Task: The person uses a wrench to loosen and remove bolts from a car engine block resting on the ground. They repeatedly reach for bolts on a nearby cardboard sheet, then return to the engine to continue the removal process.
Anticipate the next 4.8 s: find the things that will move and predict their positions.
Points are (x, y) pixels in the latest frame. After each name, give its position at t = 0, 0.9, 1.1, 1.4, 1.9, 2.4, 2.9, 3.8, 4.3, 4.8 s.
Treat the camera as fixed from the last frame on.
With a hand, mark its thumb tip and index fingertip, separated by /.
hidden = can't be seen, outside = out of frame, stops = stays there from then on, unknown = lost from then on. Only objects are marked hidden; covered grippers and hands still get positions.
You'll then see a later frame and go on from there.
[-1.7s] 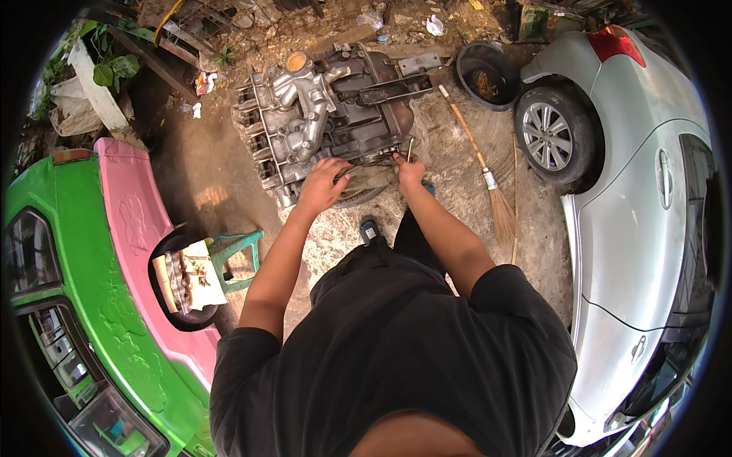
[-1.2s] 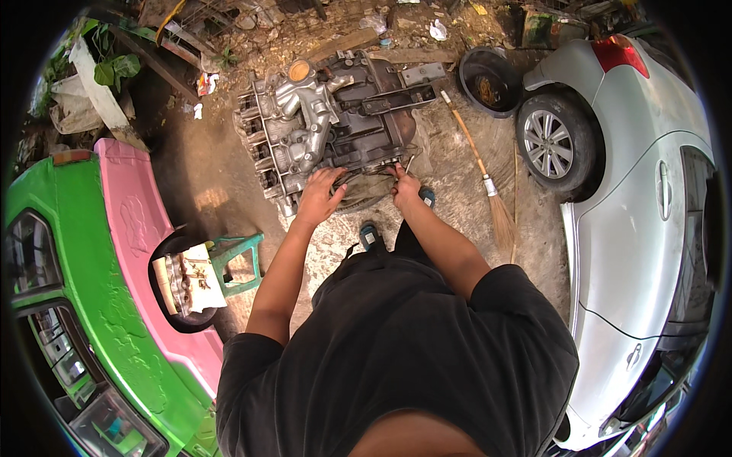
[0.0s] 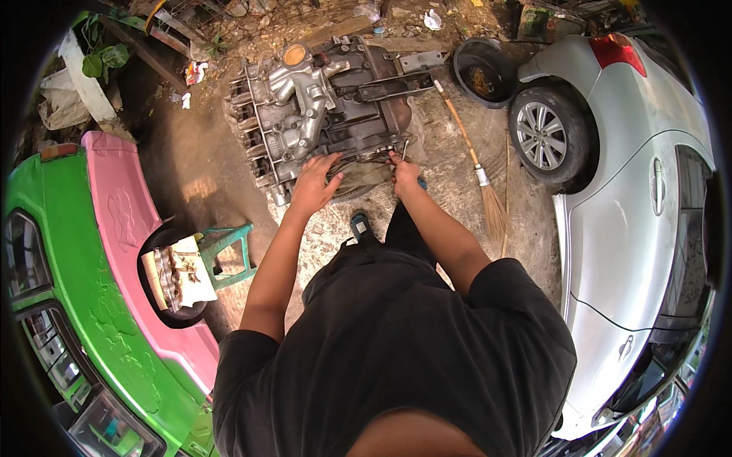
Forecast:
metal wrench: (404, 152) (403, 153) (402, 153) (403, 156) (407, 159) (406, 154) (402, 147) (407, 145) (400, 153) (398, 179)
right hand: (391, 152)/(391, 155) (391, 151)/(390, 157) (392, 150)/(390, 157) (392, 151)/(390, 158) (404, 158)/(399, 163) (409, 159)/(410, 157) (412, 153)/(414, 153) (406, 148)/(415, 142) (398, 153)/(403, 150) (398, 181)/(399, 177)

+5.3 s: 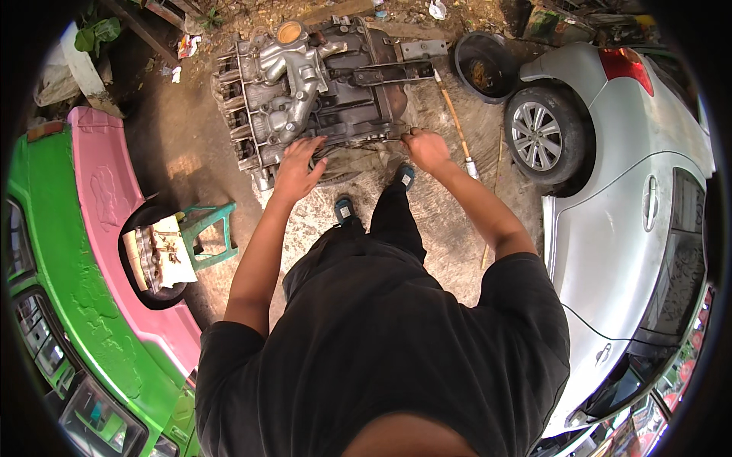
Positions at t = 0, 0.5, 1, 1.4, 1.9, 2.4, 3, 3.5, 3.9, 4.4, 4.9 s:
metal wrench: (399, 138) (400, 141) (389, 144) (380, 159) (395, 140) (399, 138) (372, 152) (392, 153) (393, 139) stops
right hand: (404, 144)/(406, 141) (404, 144)/(411, 144) (392, 146)/(397, 148) (383, 165)/(386, 165) (410, 147)/(412, 149) (406, 143)/(411, 143) (372, 152)/(365, 159) (397, 158)/(403, 160) (405, 145)/(405, 146) (404, 145)/(405, 146) (403, 143)/(406, 141)

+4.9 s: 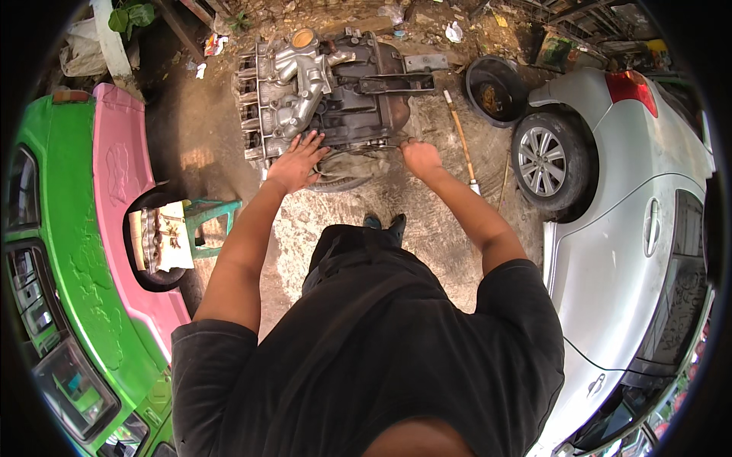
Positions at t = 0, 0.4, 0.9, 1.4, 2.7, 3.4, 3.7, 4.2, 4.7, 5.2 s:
metal wrench: (396, 147) (384, 160) (396, 161) (392, 145) (378, 160) (399, 158) (394, 149) stops
right hand: (403, 152)/(407, 151) (383, 158)/(385, 162) (397, 167)/(400, 167) (402, 152)/(402, 151) (376, 157)/(378, 165) (399, 164)/(405, 164) (399, 154)/(407, 158) (405, 151)/(410, 152) (401, 152)/(405, 152) (400, 141)/(398, 145)

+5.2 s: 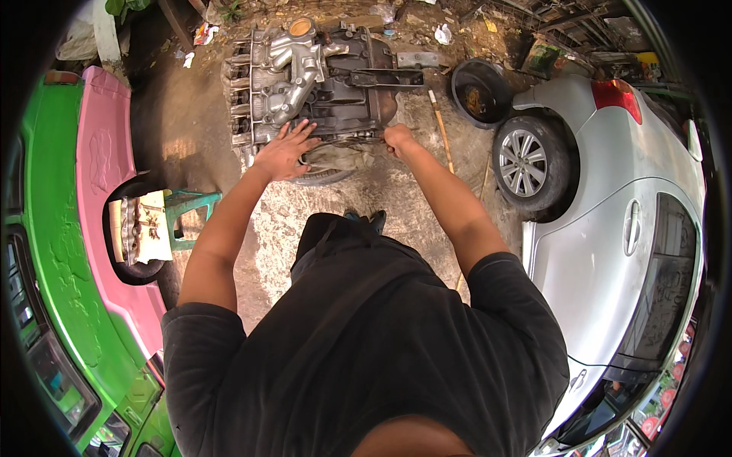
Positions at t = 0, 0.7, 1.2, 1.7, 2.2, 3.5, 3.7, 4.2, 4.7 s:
metal wrench: (381, 138) (380, 145) (374, 145) (380, 143) (376, 156) (376, 151) (373, 151) (381, 142) (377, 139)
right hand: (386, 136)/(384, 139) (382, 140)/(379, 145) (379, 146)/(386, 151) (385, 146)/(391, 146) (380, 159)/(384, 163) (379, 155)/(384, 157) (376, 157)/(380, 162) (389, 147)/(395, 150) (388, 147)/(388, 149)

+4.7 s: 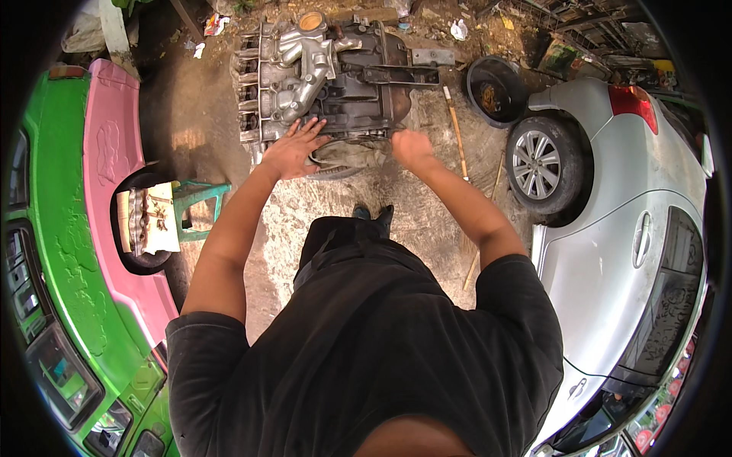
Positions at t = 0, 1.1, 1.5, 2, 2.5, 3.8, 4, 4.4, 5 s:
right hand: (400, 146)/(401, 147) (388, 155)/(391, 158) (399, 147)/(404, 149) (393, 144)/(396, 146) (391, 144)/(397, 149) (391, 142)/(391, 143) (392, 143)/(393, 145) (389, 141)/(398, 147) (395, 152)/(396, 153)

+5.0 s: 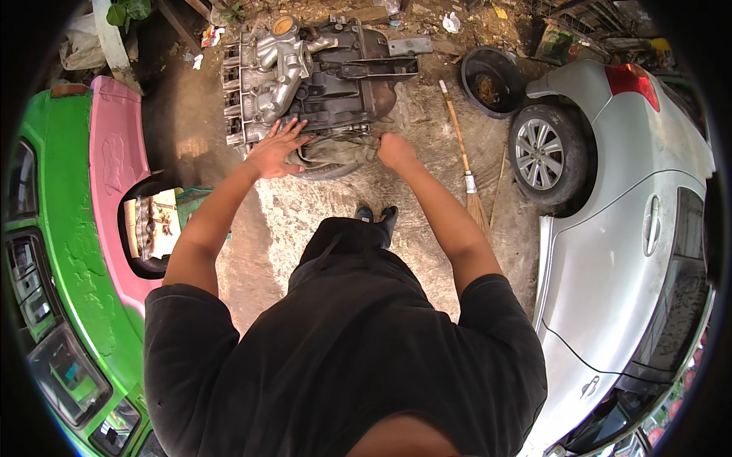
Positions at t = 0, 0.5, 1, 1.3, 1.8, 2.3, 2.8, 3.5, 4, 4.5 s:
metal wrench: (376, 139) (366, 133) (373, 132) (378, 131) (371, 153) (382, 139) (383, 142) (366, 152) (372, 138) (380, 136)
right hand: (383, 147)/(385, 147) (377, 134)/(380, 135) (383, 133)/(386, 132) (381, 134)/(389, 135) (377, 155)/(382, 159) (385, 141)/(393, 146) (389, 145)/(394, 147) (370, 152)/(373, 158) (378, 141)/(387, 145) (384, 138)/(394, 142)

